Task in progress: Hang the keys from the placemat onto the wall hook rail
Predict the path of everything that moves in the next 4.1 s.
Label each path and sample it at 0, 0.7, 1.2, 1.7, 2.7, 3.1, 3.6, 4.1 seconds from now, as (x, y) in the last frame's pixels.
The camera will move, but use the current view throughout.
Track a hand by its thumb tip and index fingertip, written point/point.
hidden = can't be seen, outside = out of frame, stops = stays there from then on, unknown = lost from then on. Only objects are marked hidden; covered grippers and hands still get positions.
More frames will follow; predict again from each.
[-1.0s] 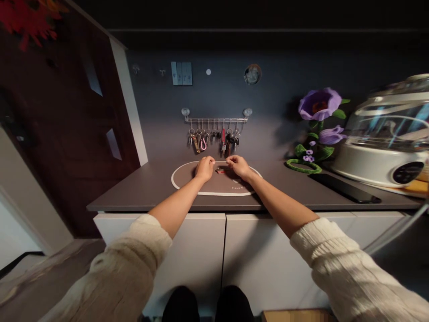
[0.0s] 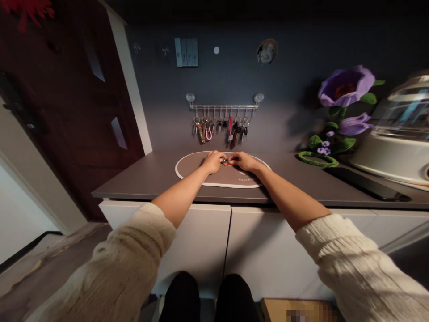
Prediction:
key with small red tag: (227, 163) (226, 162) (227, 158) (231, 154) (259, 121) (259, 121) (257, 122) (254, 124)
left hand: (221, 159)/(226, 159) (220, 158)/(222, 158) (223, 152)/(226, 155) (224, 150)/(226, 150) (225, 154)/(226, 157) (225, 154)/(226, 157) (224, 153)/(225, 156) (224, 155)/(225, 153)
right hand: (228, 163)/(228, 164) (227, 162)/(228, 162) (227, 156)/(228, 156) (231, 151)/(232, 153) (259, 119)/(259, 119) (256, 118)/(257, 119) (256, 120)/(256, 122) unknown

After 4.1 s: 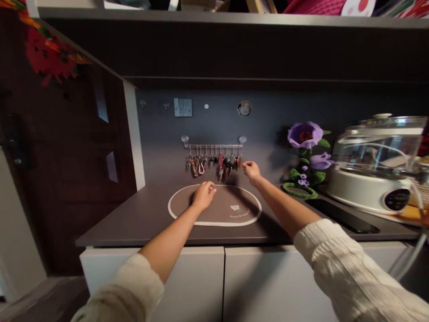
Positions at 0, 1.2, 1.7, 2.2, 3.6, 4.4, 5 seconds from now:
keys with brown fob: (193, 167) (193, 167) (194, 166) (198, 160) hidden hidden hidden
keys with pink loop: (201, 167) (201, 167) (201, 168) (210, 165) (209, 191) (207, 196) (207, 196)
keys with red strap: (221, 163) (221, 163) (221, 163) (217, 164) hidden (212, 201) (212, 201)
bunch of dark keys: (229, 165) (229, 165) (229, 166) (226, 160) hidden (222, 194) (222, 194)
left hand: (214, 190)/(215, 187) (201, 191)/(187, 174) (201, 164)/(190, 159) (208, 155)/(198, 157) (207, 171)/(204, 175) (205, 189)/(202, 191) (201, 189)/(200, 189)

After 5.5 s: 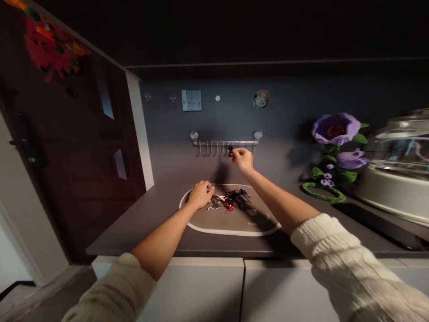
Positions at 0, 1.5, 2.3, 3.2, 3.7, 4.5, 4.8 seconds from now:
left hand: (213, 187)/(212, 189) (199, 179)/(197, 201) (206, 179)/(207, 181) (212, 186)/(212, 188) (209, 178)/(211, 180) (207, 175)/(209, 177) (207, 175)/(210, 177)
right hand: (234, 150)/(232, 150) (252, 179)/(258, 201) (221, 173)/(221, 175) (218, 187)/(216, 188) (217, 184)/(214, 183) (213, 179)/(213, 180) (213, 178)/(213, 179)

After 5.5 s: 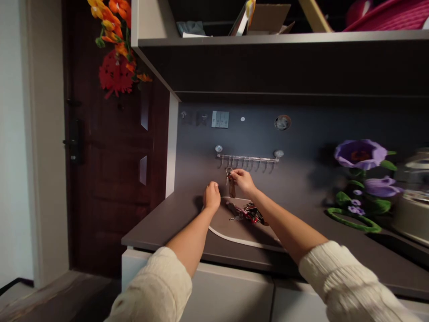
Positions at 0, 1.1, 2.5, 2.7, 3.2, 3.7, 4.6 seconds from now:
keys with brown fob: (231, 182) (221, 177) stops
left hand: (215, 184)/(218, 186) (212, 187)/(215, 187) (229, 203)/(232, 204) (229, 204)/(230, 207) (228, 201)/(227, 203) (226, 194)/(228, 196) (227, 188)/(229, 190)
right hand: (231, 172)/(230, 174) (223, 167)/(222, 170) (239, 205)/(236, 207) (238, 206)/(236, 208) (237, 206)/(234, 206) (236, 204)/(234, 205) (235, 192)/(233, 192)

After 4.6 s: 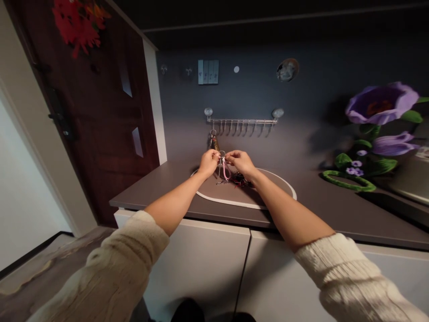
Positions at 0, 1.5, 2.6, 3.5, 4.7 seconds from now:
keys with pink loop: (225, 168) (226, 148) (221, 143) stops
left hand: (218, 154)/(220, 155) (212, 155)/(215, 159) (212, 155)/(215, 158) (214, 157)/(217, 160) (226, 178)/(226, 178)
right hand: (227, 157)/(225, 158) (228, 137)/(229, 138) (222, 137)/(221, 135) (228, 139)/(229, 137) (233, 172)/(230, 172)

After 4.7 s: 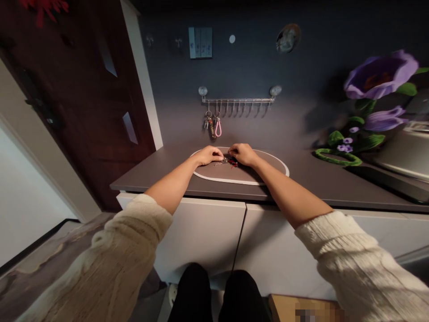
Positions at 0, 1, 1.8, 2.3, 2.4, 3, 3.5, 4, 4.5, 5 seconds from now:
small keys on metal ring: (224, 160) (223, 151) (223, 148) (225, 147) (225, 146) (230, 121) (222, 117) (220, 120) (217, 122) (217, 122)
left hand: (224, 160)/(224, 159) (222, 146)/(221, 147) (224, 143)/(222, 143) (225, 142)/(223, 143) (224, 142)/(222, 143) (219, 148)/(219, 152) (218, 147)/(219, 151) (218, 147)/(219, 150) (217, 144)/(217, 147) (227, 149)/(228, 148)
right hand: (230, 154)/(227, 154) (226, 150)/(226, 151) (224, 145)/(226, 146) (227, 143)/(229, 144) (227, 143)/(229, 144) (229, 119)/(230, 122) (225, 111)/(223, 112) (225, 116)/(225, 116) (229, 117)/(228, 119) (237, 138)/(235, 138)

